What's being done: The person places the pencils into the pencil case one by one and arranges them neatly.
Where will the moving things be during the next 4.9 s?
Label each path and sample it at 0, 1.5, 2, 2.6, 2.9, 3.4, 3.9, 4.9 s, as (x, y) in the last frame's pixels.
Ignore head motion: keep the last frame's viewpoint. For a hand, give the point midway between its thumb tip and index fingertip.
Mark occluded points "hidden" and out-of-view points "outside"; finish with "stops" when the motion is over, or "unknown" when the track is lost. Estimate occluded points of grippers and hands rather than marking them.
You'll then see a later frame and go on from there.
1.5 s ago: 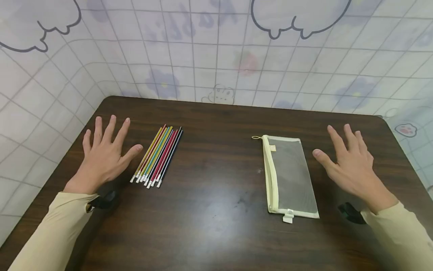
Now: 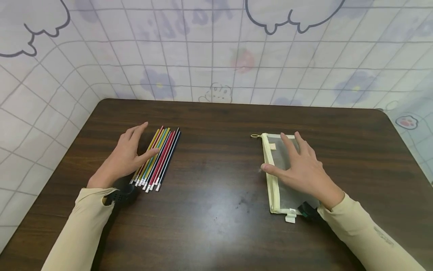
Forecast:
mesh pencil case with pale yellow trim: (283, 177) (292, 180) (294, 181) (293, 181) (292, 180) (296, 180) (296, 179) (300, 180)
yellow pencil: (145, 156) (146, 158) (146, 158) (146, 159) (144, 160) (146, 153) (165, 155) (217, 163)
left hand: (155, 136) (152, 150) (154, 150) (153, 150) (151, 149) (152, 141) (169, 141) (218, 148)
right hand: (270, 148) (274, 155) (276, 155) (277, 155) (280, 155) (282, 153) (280, 152) (280, 149)

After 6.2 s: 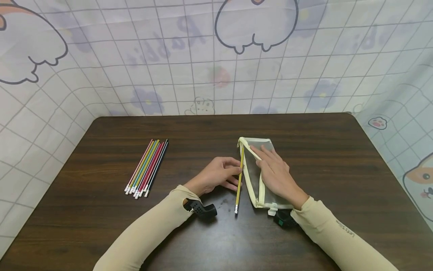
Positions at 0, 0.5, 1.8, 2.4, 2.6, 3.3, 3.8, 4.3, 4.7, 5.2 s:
yellow pencil: (239, 180) (244, 179) (257, 179) (258, 183) (259, 181) hidden hidden hidden hidden hidden
left hand: (242, 167) (244, 166) (249, 181) (253, 185) (255, 182) (255, 175) (221, 163) (170, 147) (146, 146) (142, 150)

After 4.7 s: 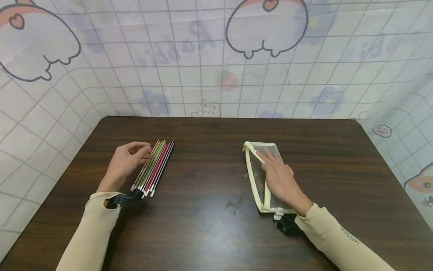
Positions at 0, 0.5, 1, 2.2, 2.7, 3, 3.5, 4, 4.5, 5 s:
red patterned pencil: (145, 164) (145, 164) (146, 165) (145, 168) (145, 168) (145, 164) (154, 164) (182, 167) (214, 169) (241, 175)
left hand: (153, 147) (149, 151) (152, 158) (153, 159) (153, 159) (150, 158) (158, 156) (183, 155) (212, 155) (236, 161)

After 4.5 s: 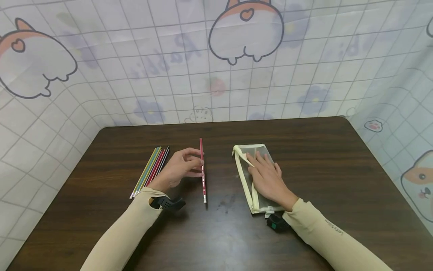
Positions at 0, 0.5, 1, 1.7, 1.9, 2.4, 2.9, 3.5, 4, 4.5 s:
red patterned pencil: (203, 170) (230, 175) (243, 174) hidden hidden hidden hidden hidden hidden hidden
left hand: (203, 158) (227, 162) (241, 165) (243, 168) (235, 164) (200, 154) (166, 151) (146, 155) (148, 160) (151, 164)

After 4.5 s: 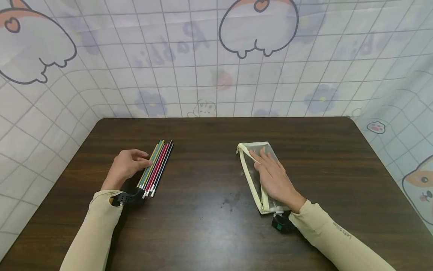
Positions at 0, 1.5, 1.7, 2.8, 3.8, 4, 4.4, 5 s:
yellow pencil: (149, 166) (173, 165) (184, 166) (245, 174) (256, 172) (257, 172) hidden hidden
left hand: (153, 159) (174, 151) (183, 151) (236, 160) (249, 165) (251, 167) (251, 166) (219, 156)

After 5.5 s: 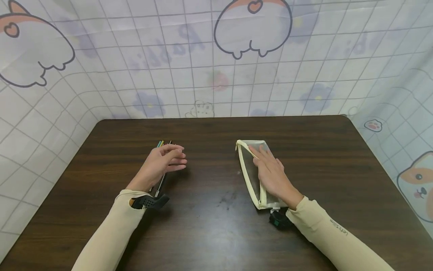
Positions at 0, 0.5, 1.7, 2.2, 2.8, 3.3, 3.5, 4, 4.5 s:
light blue pencil: (149, 166) (149, 166) (149, 166) (149, 166) (147, 168) (145, 163) (146, 164) (158, 162) (182, 161)
left hand: (184, 150) (164, 148) (151, 156) (153, 161) (154, 162) (150, 157) (151, 156) (163, 154) (185, 154)

